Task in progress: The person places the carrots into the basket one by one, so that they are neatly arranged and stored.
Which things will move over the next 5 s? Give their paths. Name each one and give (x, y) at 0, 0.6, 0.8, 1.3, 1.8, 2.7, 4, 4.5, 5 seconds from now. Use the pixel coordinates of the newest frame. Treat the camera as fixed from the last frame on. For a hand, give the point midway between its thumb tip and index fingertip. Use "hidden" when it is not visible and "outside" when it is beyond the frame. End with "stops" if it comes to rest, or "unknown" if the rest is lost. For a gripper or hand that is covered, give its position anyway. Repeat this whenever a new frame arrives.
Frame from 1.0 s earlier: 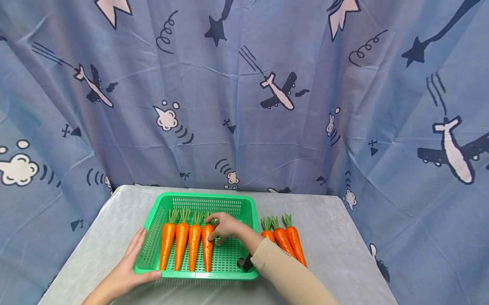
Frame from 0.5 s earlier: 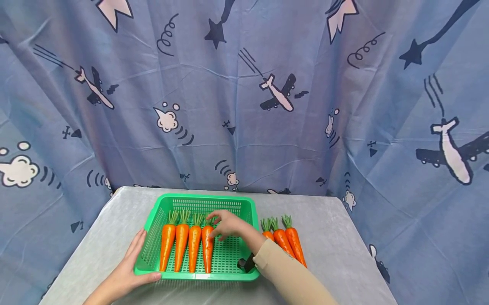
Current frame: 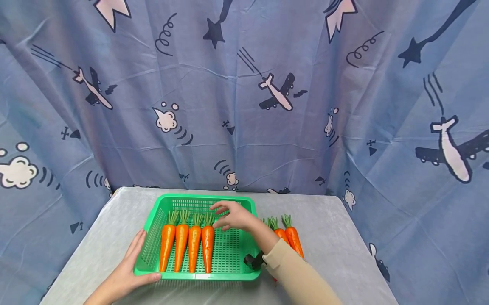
right hand: (220, 217) (231, 212) (237, 211) (251, 211) (261, 210) (281, 216) (303, 228) (303, 234) (303, 222)

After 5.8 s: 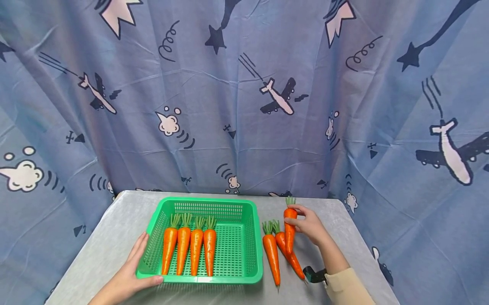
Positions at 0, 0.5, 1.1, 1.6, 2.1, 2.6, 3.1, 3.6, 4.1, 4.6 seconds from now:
orange carrot with green top: (290, 228) (282, 225) (276, 222) (266, 220) (253, 218) (237, 219) (228, 224) (223, 229) (220, 235) (219, 241)
right hand: (294, 212) (287, 208) (281, 204) (270, 202) (258, 200) (242, 203) (234, 209) (228, 214) (224, 220) (224, 227)

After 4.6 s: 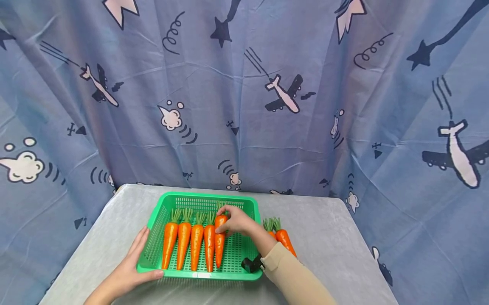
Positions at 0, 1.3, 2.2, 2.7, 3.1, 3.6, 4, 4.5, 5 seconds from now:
right hand: (225, 224) (228, 230) (234, 211) (246, 209) (256, 210) (269, 214) (279, 217) (288, 226) (288, 233)

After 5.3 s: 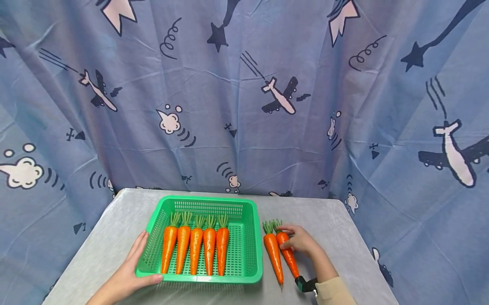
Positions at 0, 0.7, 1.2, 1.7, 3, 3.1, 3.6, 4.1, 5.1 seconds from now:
orange carrot with green top: (287, 252) (286, 241) (274, 226) (256, 220) (192, 238) (191, 240) stops
right hand: (287, 238) (289, 224) (280, 210) (263, 203) (197, 223) (197, 225) (198, 228) (203, 222) (254, 212)

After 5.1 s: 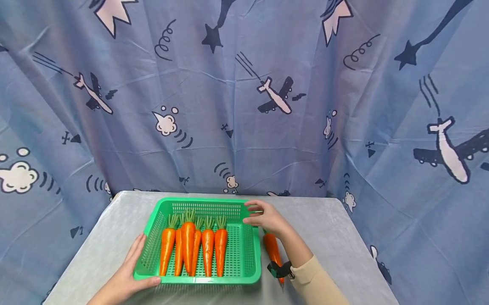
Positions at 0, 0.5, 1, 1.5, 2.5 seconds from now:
orange carrot with green top: (273, 252) (273, 252) (273, 255) (270, 226) (211, 224)
right hand: (252, 212) (272, 222) (276, 241) (277, 212) (217, 208)

